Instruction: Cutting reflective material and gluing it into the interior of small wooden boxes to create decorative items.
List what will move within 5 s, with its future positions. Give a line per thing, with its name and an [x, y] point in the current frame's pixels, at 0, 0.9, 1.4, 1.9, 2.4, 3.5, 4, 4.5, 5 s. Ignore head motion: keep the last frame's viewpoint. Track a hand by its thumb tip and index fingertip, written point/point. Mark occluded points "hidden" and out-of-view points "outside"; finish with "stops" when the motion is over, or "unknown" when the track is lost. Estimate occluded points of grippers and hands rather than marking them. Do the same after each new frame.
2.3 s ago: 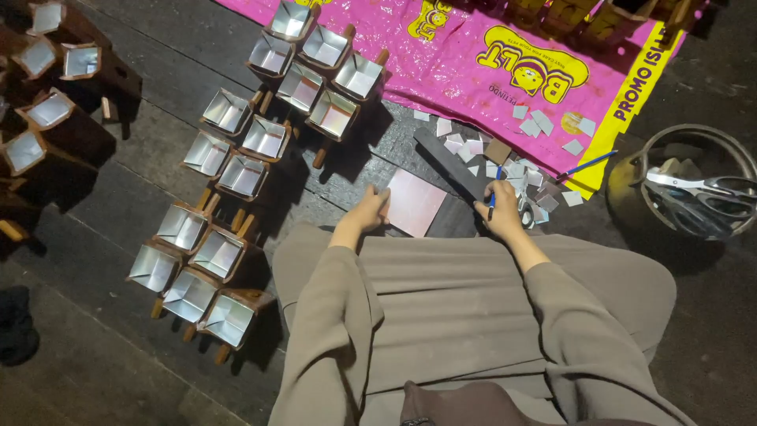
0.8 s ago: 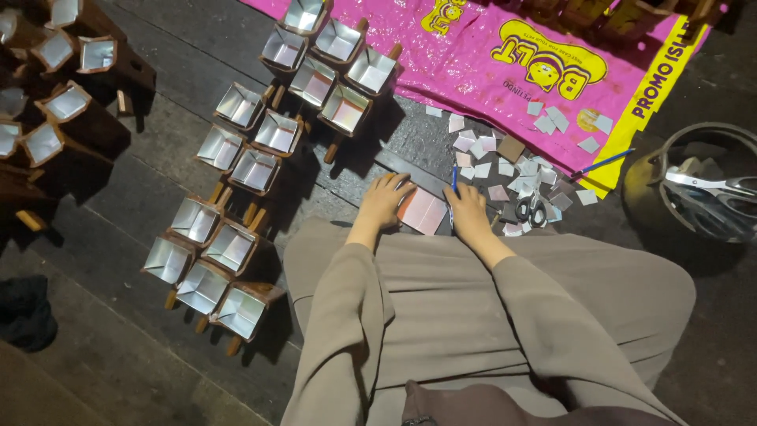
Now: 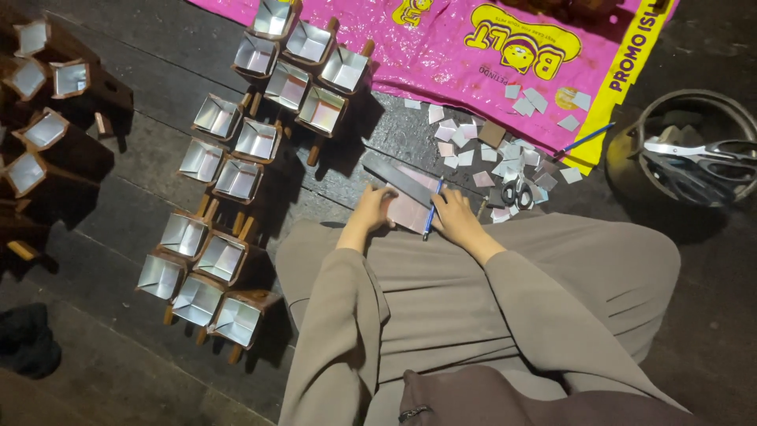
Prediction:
square reflective sheet: [409, 204] [405, 181] [393, 182] [395, 182] [396, 191] [396, 196] [396, 197] [398, 202] [403, 202]
dark metal ruler: [400, 181] [510, 126] [464, 137] [449, 142] [392, 166] [392, 163] [392, 162] [391, 168] [409, 173]
blue pen with black end: [433, 209] [516, 177] [478, 183] [468, 185] [428, 187] [419, 178] [419, 176] [421, 183] [447, 206]
left hand: [395, 226]/[396, 194] [389, 207]/[380, 179] [369, 206]/[366, 179] [370, 189]/[371, 175] [376, 207]/[373, 178] [371, 216]/[380, 171] [368, 214]/[381, 166] [371, 219]/[384, 172] [371, 207]/[390, 172]
right hand: [434, 216]/[433, 197] [511, 181]/[518, 167] [481, 188]/[486, 172] [471, 188]/[474, 172] [431, 193]/[425, 177] [415, 184]/[414, 171] [415, 181]/[413, 169] [414, 186]/[414, 174] [437, 201]/[430, 202]

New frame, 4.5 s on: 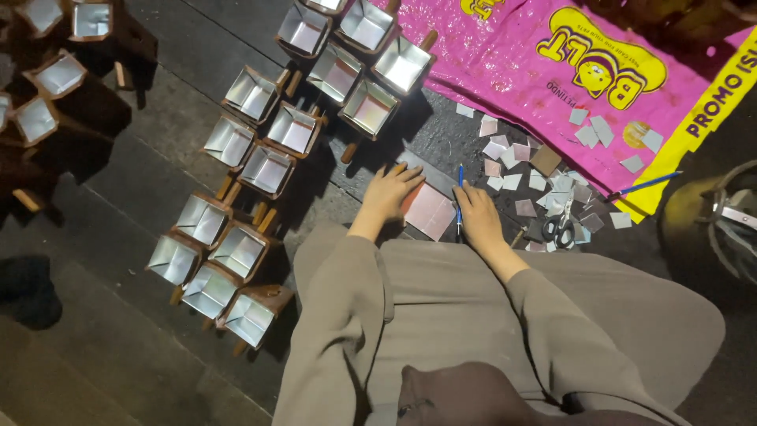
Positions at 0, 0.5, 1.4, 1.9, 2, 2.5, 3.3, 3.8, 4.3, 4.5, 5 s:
square reflective sheet: [429, 211] [435, 211] [433, 202] [443, 198] [443, 201] [435, 198] [446, 231] [455, 233] [454, 216] [438, 194] [455, 203]
dark metal ruler: [431, 176] [447, 185] [442, 175] [444, 175] [443, 174] [545, 178] [594, 167] [596, 164] [601, 164] [611, 150] [631, 171]
blue pen with black end: [460, 199] [484, 230] [479, 200] [489, 189] [483, 191] [611, 201] [630, 199] [631, 199] [618, 204] [615, 193] outside
left hand: [399, 224]/[422, 178] [401, 211]/[428, 178] [404, 204]/[422, 154] [414, 209]/[422, 167] [422, 211]/[424, 185] [406, 205]/[402, 191] [410, 270]/[402, 251] [422, 276]/[411, 256] [414, 243]/[408, 229] [418, 217]/[408, 211] [436, 228]/[433, 218]
right hand: [453, 201]/[455, 188] [475, 222]/[466, 221] [469, 196]/[467, 201] [475, 201]/[480, 185] [477, 206]/[476, 190] [585, 215]/[605, 194] [608, 196]/[636, 193] [614, 190]/[637, 192] [606, 197]/[619, 191] [605, 183]/[611, 176] outside

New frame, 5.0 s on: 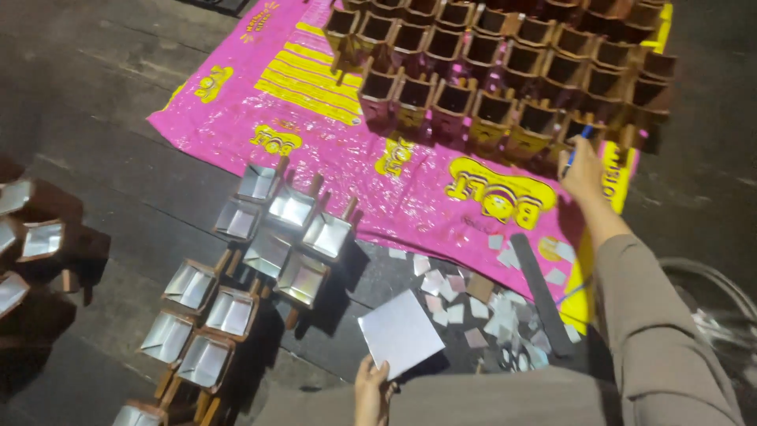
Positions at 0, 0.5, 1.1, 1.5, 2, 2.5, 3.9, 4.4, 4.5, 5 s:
square reflective sheet: [401, 334] [385, 318] [317, 320] [388, 326] [413, 356] [411, 365] [407, 366] [407, 368] [406, 368] [400, 372]
blue pen with black end: [576, 150] [597, 186] [423, 331] [451, 293] [461, 329] [453, 334] [464, 356] [470, 352] [474, 352] [429, 353]
unlined wooden box with peg: [576, 137] [567, 182] [410, 344] [410, 321] stops
left hand: [384, 367]/[382, 353] [379, 357]/[367, 342] [324, 352]/[318, 342] [358, 351]/[357, 338] [382, 377]/[373, 358] [386, 345]/[375, 327] stops
right hand: [565, 153]/[574, 139] [593, 186]/[600, 173] [438, 341]/[429, 344] [461, 321]/[446, 309] [438, 329]/[453, 324] [430, 334]/[442, 329] [432, 333]/[431, 333] [434, 336]/[435, 336] [438, 338]/[438, 335] [402, 338]/[403, 339]

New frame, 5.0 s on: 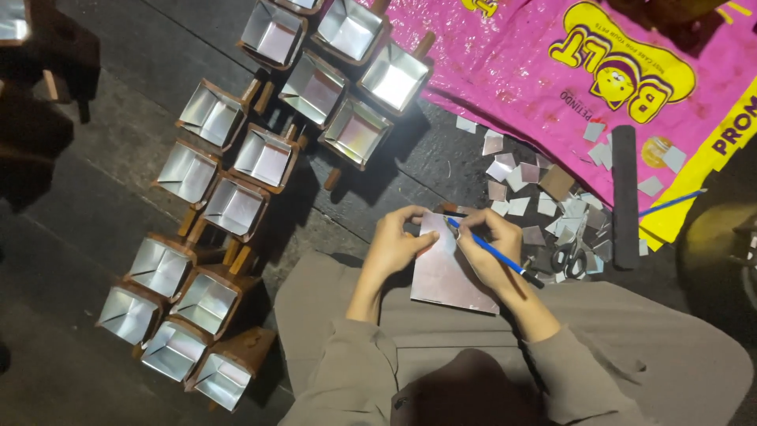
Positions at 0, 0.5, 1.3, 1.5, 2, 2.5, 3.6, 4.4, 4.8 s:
square reflective sheet: [451, 265] [454, 261] [451, 265] [452, 266] [491, 228] [528, 219] [467, 281] [462, 286] [460, 287]
blue pen with black end: [494, 252] [495, 250] [503, 268] [516, 254] [580, 275] [621, 278] [537, 251] [566, 276] [524, 270]
unlined wooden box with peg: [457, 211] [457, 211] [457, 211] [457, 211] [457, 211] [442, 236] [450, 226] stops
left hand: [434, 238]/[428, 216] [436, 238]/[431, 216] [434, 235]/[428, 215] [434, 234]/[427, 214] [449, 220]/[429, 187] [432, 231]/[420, 213] [427, 253]/[421, 231] stops
right hand: [462, 230]/[464, 231] [463, 231]/[464, 234] [474, 242]/[475, 245] [480, 235]/[477, 235] [530, 240]/[527, 237] [585, 222]/[572, 230] [493, 229]/[488, 240] [531, 224]/[518, 226] [487, 242]/[487, 240]

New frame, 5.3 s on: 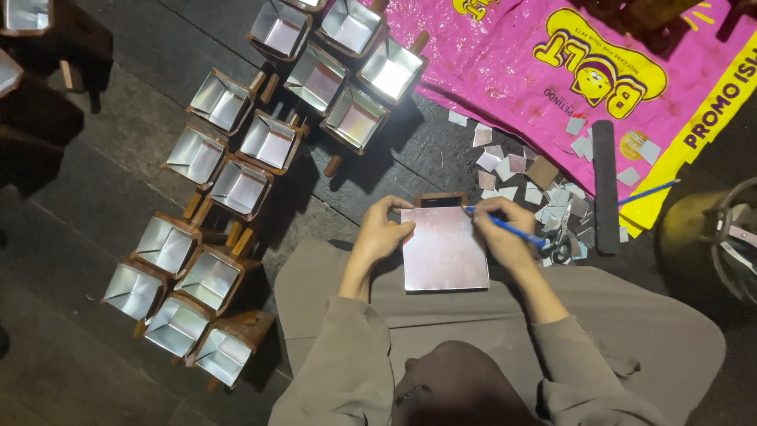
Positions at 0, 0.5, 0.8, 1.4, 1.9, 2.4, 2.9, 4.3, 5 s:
square reflective sheet: [445, 248] [431, 252] [429, 251] [442, 253] [443, 250] [439, 259] stops
blue pen with black end: [511, 230] [469, 235] [467, 234] [540, 233] [530, 241] [530, 241] [530, 241] hidden hidden
thin blue stick: [648, 192] [648, 192] [648, 192] [648, 192] [648, 192] [640, 193] [442, 191] hidden hidden
left hand: [411, 229]/[412, 211] [409, 227]/[410, 209] [409, 227]/[410, 209] [409, 224]/[407, 208] [408, 218]/[398, 205] [369, 248]/[353, 230] [213, 421]/outside [247, 409]/[244, 410] [222, 410]/[218, 412]
right hand: [476, 216]/[476, 216] [432, 218]/[435, 215] [429, 217]/[434, 218] [511, 200]/[508, 197] [706, 235]/[706, 208] [603, 203]/[609, 202] [476, 186]/[479, 193] [226, 314]/[157, 279] [524, 247]/[517, 206]

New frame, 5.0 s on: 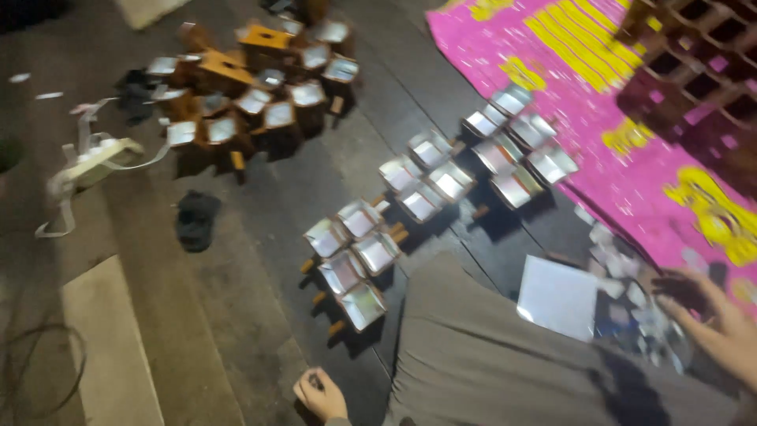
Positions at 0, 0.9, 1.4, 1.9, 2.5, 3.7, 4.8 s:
square reflective sheet: [558, 297] [569, 283] [573, 283] [585, 280] [704, 292] [585, 293] [588, 286]
blue pen with black end: hidden [629, 309] [628, 313] [627, 319] outside [650, 271] [640, 313]
left hand: [321, 372]/[317, 373] [543, 281]/[533, 269] [544, 284]/[537, 272] [549, 289]/[544, 273] [564, 247]/[560, 238] [558, 275]/[547, 259] [557, 275]/[547, 257]
right hand: [662, 307]/[661, 274] [621, 309]/[622, 308] [646, 303]/[650, 312] [646, 305]/[637, 304] outside [654, 266]/[674, 250] [617, 265]/[619, 258]

